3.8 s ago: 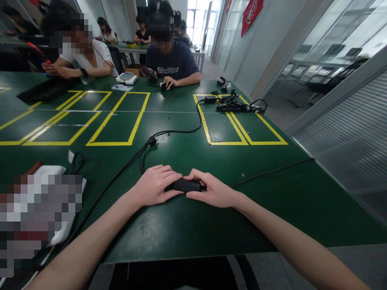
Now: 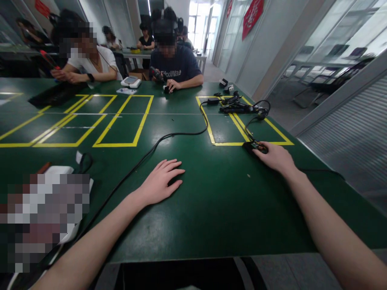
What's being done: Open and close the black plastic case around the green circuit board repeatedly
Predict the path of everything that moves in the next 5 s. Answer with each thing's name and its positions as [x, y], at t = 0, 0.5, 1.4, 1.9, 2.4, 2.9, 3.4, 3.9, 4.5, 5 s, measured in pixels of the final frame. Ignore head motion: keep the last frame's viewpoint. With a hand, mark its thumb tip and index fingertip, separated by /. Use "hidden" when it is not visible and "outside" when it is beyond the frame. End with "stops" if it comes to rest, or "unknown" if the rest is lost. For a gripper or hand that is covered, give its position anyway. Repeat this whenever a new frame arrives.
green circuit board with black power cord: [256, 147] [193, 197] [192, 184] [189, 179] [190, 180] [189, 178] [188, 176] [189, 171] [190, 186] [190, 182]
black plastic case lid: [256, 144] [186, 185] [187, 165] stops
black plastic case base: [250, 149] [190, 208] [190, 197] [186, 191] [189, 192] [188, 194] [191, 188] stops
left hand: [181, 181]/[185, 173] [191, 204]/[192, 184] [188, 191]/[189, 170] [178, 181]/[181, 180] [178, 180]/[182, 179] [178, 177]/[180, 177] [177, 176]/[180, 175] [174, 173]/[178, 171] [173, 186]/[177, 186] [175, 184]/[178, 184]
right hand: [252, 149]/[256, 145] [194, 204]/[184, 190] [200, 187]/[187, 171] [194, 185]/[187, 167] [199, 191]/[187, 172] [197, 189]/[188, 169] [201, 183]/[189, 168] [205, 170]/[205, 173] [204, 183]/[205, 184] [204, 180]/[201, 180]

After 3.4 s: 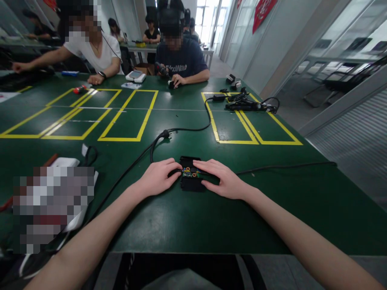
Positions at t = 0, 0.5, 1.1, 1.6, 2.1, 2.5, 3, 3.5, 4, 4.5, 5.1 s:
green circuit board with black power cord: [190, 173] [191, 168] [192, 183] [192, 179] stops
black plastic case lid: [190, 161] [190, 161] [190, 161] [190, 161] [190, 161] [190, 161] [190, 161] [192, 166] stops
left hand: [179, 173]/[182, 172] [177, 169]/[180, 168] [175, 182]/[179, 182] [177, 180]/[180, 180] [180, 179]/[180, 183] [180, 177]/[178, 183] [186, 182]/[179, 184] [186, 186]/[182, 181] [185, 185]/[187, 177] [186, 185]/[189, 173] [184, 185]/[179, 181]
right hand: [203, 181]/[191, 165] [208, 168]/[208, 171] [206, 180]/[207, 182] [206, 178]/[204, 177] [203, 184]/[204, 178] [204, 184]/[207, 183] [202, 174]/[195, 166] [201, 171]/[198, 171] [203, 172]/[195, 163] stops

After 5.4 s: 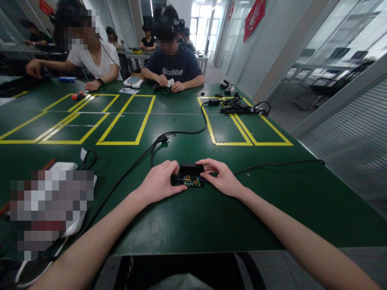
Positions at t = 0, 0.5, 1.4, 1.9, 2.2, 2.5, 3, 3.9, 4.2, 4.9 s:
green circuit board with black power cord: [192, 181] [192, 181] [193, 182] [193, 181] [193, 183] [193, 184] [191, 182] [194, 175] [195, 178] [206, 163]
black plastic case lid: [192, 170] [192, 170] [193, 179] [193, 180] [193, 182] [193, 182] [191, 180] [194, 172] [195, 175] [206, 161]
black plastic case base: [192, 185] [192, 185] [193, 186] [193, 184] [193, 186] [193, 187] [192, 187] [194, 178] [195, 182] [205, 166]
left hand: [183, 186]/[174, 177] [184, 188]/[182, 168] [184, 187]/[184, 181] [189, 186]/[190, 179] [193, 190]/[186, 187] [193, 190]/[190, 184] [194, 185]/[185, 181] [192, 183]/[193, 164] [193, 186]/[192, 169] [180, 165]/[182, 147]
right hand: [201, 175]/[195, 165] [201, 174]/[195, 166] [197, 189]/[190, 174] [195, 187]/[191, 178] [194, 188]/[194, 180] [194, 189]/[192, 181] [200, 182]/[190, 177] [198, 177]/[191, 169] [196, 186]/[191, 171] [209, 165]/[203, 160]

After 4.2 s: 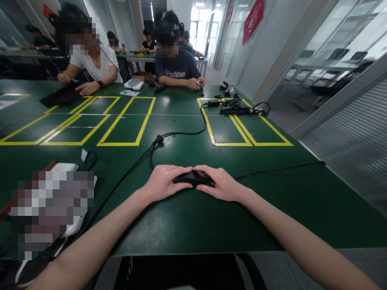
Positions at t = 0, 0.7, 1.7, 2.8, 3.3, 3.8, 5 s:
green circuit board with black power cord: [194, 178] [205, 163] [301, 130] [271, 144] [279, 146] hidden [273, 143]
black plastic case lid: [194, 176] [205, 161] [302, 128] [271, 141] [278, 141] hidden [273, 141]
black plastic case base: [194, 182] [204, 166] [296, 132] [269, 145] [273, 148] hidden [270, 147]
left hand: [192, 186]/[191, 169] [179, 166]/[182, 147] [184, 176]/[189, 171] [186, 180]/[189, 177] [186, 180]/[188, 178] stops
right hand: [196, 186]/[191, 172] [208, 165]/[202, 160] [295, 135]/[303, 135] [273, 146]/[277, 145] [281, 148]/[285, 146] unknown

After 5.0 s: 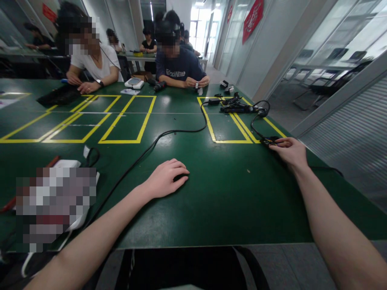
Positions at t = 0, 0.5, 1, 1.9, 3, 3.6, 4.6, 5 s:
green circuit board with black power cord: [273, 141] [279, 140] [275, 143] [189, 188] [191, 176] [191, 176] [189, 170] [189, 168]
black plastic case lid: [273, 139] [276, 139] [273, 141] [185, 181] [188, 165] [187, 164] [188, 160] [188, 158]
black plastic case base: [270, 144] [270, 146] [269, 146] [188, 194] [189, 194] [189, 194] [190, 181] [191, 181]
left hand: [187, 177]/[189, 177] [187, 178]/[189, 177] [187, 178]/[189, 177] [193, 192]/[191, 179] [190, 191]/[188, 166] [191, 189]/[188, 165] [179, 171]/[182, 166] [179, 168]/[183, 163]
right hand: [267, 146]/[273, 143] [275, 143]/[281, 138] [271, 146]/[274, 144] [192, 194]/[182, 185] [193, 177]/[192, 171] [191, 180]/[191, 173] [196, 175]/[188, 162] [197, 176]/[190, 159]

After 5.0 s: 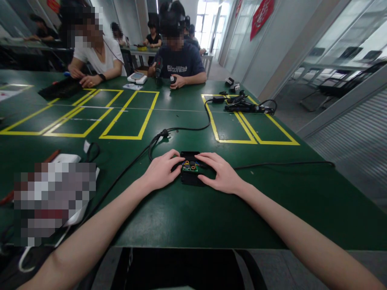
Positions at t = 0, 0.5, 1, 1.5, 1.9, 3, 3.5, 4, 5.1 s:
green circuit board with black power cord: [190, 167] [190, 164] [190, 164] [193, 174] [192, 175] [191, 172] stops
left hand: [180, 166]/[185, 161] [180, 164]/[184, 157] [180, 163]/[180, 163] [178, 174]/[178, 176] [177, 175]/[176, 176] [178, 171]/[179, 171] [178, 170]/[179, 173] [178, 170]/[178, 175] [184, 163]/[187, 163]
right hand: [199, 176]/[192, 157] [203, 182]/[195, 160] [207, 166]/[206, 165] [207, 171]/[208, 172] [205, 173]/[206, 173] [203, 177]/[202, 171] [202, 175]/[208, 175] [203, 176]/[206, 177] [200, 162]/[200, 159]

